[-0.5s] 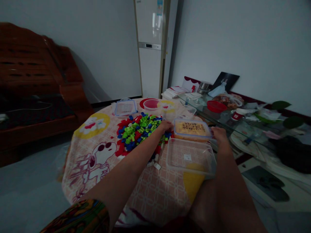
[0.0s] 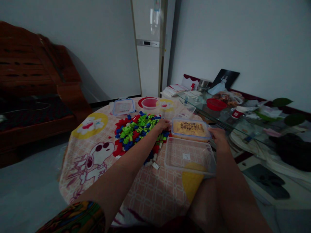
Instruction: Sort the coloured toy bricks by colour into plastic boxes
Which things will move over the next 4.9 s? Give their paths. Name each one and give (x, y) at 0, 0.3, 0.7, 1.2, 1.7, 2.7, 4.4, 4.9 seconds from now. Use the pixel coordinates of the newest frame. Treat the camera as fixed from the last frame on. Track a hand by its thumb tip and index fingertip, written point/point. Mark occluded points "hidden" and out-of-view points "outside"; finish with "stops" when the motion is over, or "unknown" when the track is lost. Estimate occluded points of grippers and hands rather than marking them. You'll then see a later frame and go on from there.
clear lid with blue rim: (190, 128) (190, 128) (190, 127) (190, 126) (190, 126) (156, 132) (121, 106) (121, 106)
large clear rectangular box: (190, 133) (190, 133) (190, 133) (190, 133) (190, 133) (190, 133) (189, 130) (176, 120)
batch of yellow toy bricks: (190, 129) (190, 129) (190, 129) (190, 129) (190, 129) (190, 129) (188, 128) (176, 120)
pile of mixed-colour toy bricks: (138, 131) (138, 131) (138, 131) (138, 131) (138, 131) (138, 131) (145, 136) (143, 136)
left hand: (172, 126)/(171, 125) (174, 120)/(173, 123) (183, 115)/(179, 119) (186, 113)/(182, 115) (172, 124)/(174, 120) (148, 119)/(147, 119) (147, 131)/(148, 127) (141, 121)/(143, 118)
right hand: (207, 128)/(211, 129) (207, 128)/(211, 129) (208, 127)/(211, 127) (209, 126)/(211, 127) (211, 125)/(212, 127) (165, 143)/(162, 145) (204, 129)/(205, 128) unknown

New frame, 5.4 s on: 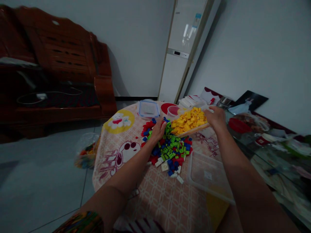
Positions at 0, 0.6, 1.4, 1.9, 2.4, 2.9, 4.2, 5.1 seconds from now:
large clear rectangular box: (191, 121) (183, 117) (180, 112) (186, 110) (211, 124) (217, 146) (218, 149) (218, 149)
batch of yellow toy bricks: (190, 121) (179, 125) (173, 134) (173, 134) (173, 134) (173, 134) (167, 134) (170, 137)
left hand: (166, 122)/(165, 118) (165, 120)/(164, 117) (163, 120)/(164, 118) (163, 120)/(166, 123) (162, 120)/(165, 123) (161, 121)/(163, 122) (152, 125)/(154, 125) (148, 126)/(142, 125)
right hand: (204, 110)/(206, 109) (191, 102)/(195, 99) (181, 104)/(186, 97) (192, 104)/(196, 98) (230, 117)/(232, 120) (230, 142)/(230, 147) (166, 145)/(166, 141) (183, 130)/(185, 136)

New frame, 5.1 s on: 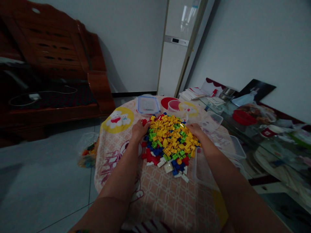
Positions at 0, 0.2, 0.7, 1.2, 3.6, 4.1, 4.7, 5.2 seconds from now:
batch of yellow toy bricks: (172, 134) (171, 135) (172, 141) (175, 137) (172, 139) (173, 142) (175, 139) (180, 136)
left hand: (148, 123)/(142, 122) (156, 125)/(150, 121) (165, 124)/(163, 116) (152, 121)/(153, 120) (147, 124)/(148, 120) (148, 124)/(149, 120) (140, 118)/(143, 119) (153, 123)/(155, 122)
right hand: (186, 125)/(187, 131) (178, 123)/(179, 127) (171, 122)/(170, 118) (172, 176)/(159, 165) (162, 119)/(166, 120) (170, 131)/(166, 130) (140, 165)/(140, 162) (161, 141)/(159, 141)

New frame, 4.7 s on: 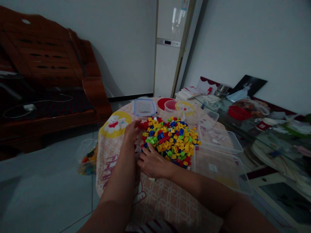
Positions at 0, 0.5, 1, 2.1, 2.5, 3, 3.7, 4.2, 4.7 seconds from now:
large clear rectangular box: (219, 169) (219, 169) (219, 169) (219, 169) (219, 169) (219, 166) (232, 167) (229, 163) (227, 165)
left hand: (137, 121)/(140, 121) (151, 125)/(153, 124) (158, 127)/(161, 126) (182, 143)/(184, 140) (167, 136)/(171, 132) (157, 131)/(162, 127) (153, 127)/(157, 125) (145, 125)/(148, 121) (143, 126)/(142, 123)
right hand: (140, 167)/(141, 164) (159, 142)/(158, 142) (184, 126)/(182, 123) (201, 137)/(199, 136) (205, 142)/(201, 141) (211, 151)/(205, 147) (230, 152)/(224, 149) (219, 148)/(217, 150) (208, 139)/(209, 146)

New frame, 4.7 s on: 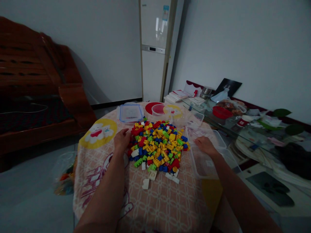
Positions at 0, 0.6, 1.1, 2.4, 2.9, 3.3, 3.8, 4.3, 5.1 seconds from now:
right hand: (195, 139)/(197, 146) (202, 148)/(198, 147) (204, 150)/(203, 152) (195, 125)/(193, 127) (176, 121)/(173, 119) (169, 119)/(167, 113) (166, 116)/(165, 118) (164, 116)/(164, 117) (160, 123)/(160, 121)

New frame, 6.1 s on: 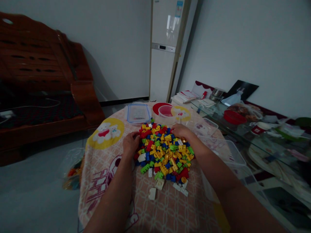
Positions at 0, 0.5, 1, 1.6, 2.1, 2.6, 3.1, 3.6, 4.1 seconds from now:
left hand: (138, 136)/(138, 133) (139, 136)/(139, 133) (139, 136)/(140, 134) (139, 136)/(139, 133) (139, 137)/(140, 133) (139, 137)/(139, 134) (139, 136)/(140, 132) (136, 138)/(136, 133) (137, 145)/(138, 141)
right hand: (173, 133)/(172, 134) (189, 127)/(186, 126) (183, 123)/(181, 123) (198, 130)/(197, 133) (195, 124)/(193, 125) (171, 119)/(168, 118) (175, 127)/(172, 126) (182, 167)/(180, 156) (185, 170)/(184, 159)

